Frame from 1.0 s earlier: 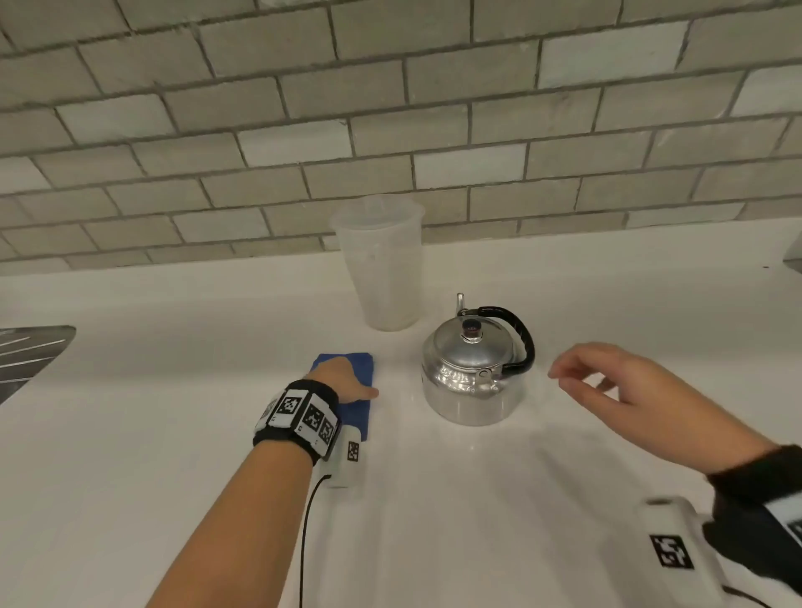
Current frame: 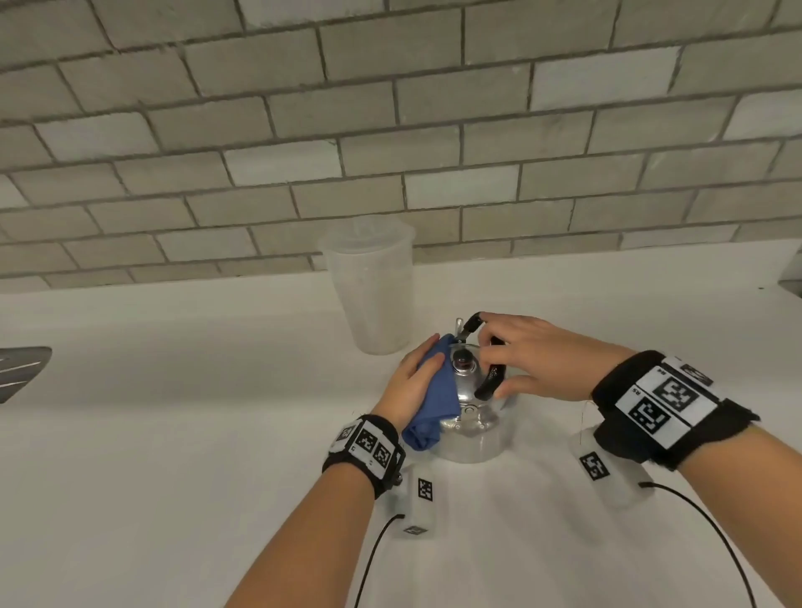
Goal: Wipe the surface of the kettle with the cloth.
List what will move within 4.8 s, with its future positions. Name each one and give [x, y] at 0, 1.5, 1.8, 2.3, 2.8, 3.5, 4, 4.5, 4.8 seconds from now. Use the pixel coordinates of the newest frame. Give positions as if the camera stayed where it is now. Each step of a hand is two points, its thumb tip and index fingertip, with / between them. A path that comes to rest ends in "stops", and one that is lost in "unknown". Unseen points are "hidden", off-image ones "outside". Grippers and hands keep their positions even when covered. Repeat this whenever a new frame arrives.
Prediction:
silver kettle with black handle: [472, 404] [444, 415] [441, 420] [450, 418] [445, 422] [455, 390] [443, 379] [443, 392] [441, 395]
blue cloth: [436, 395] [415, 417] [410, 412] [427, 426] [406, 405] [422, 393] [423, 389] [355, 378] [349, 429]
left hand: [442, 353]/[442, 338] [393, 375]/[399, 362] [389, 378]/[401, 364] [401, 393]/[408, 380] [390, 366]/[399, 364] [388, 361]/[399, 350] [432, 379]/[408, 362] [309, 342]/[353, 352] [327, 426]/[299, 393]
right hand: [489, 392]/[480, 372] [463, 339]/[440, 354] [459, 365]/[462, 351] [460, 373]/[449, 357] [433, 413]/[443, 358] [423, 331]/[446, 311] [423, 324]/[439, 311] [422, 328]/[439, 318] [422, 328]/[439, 318]

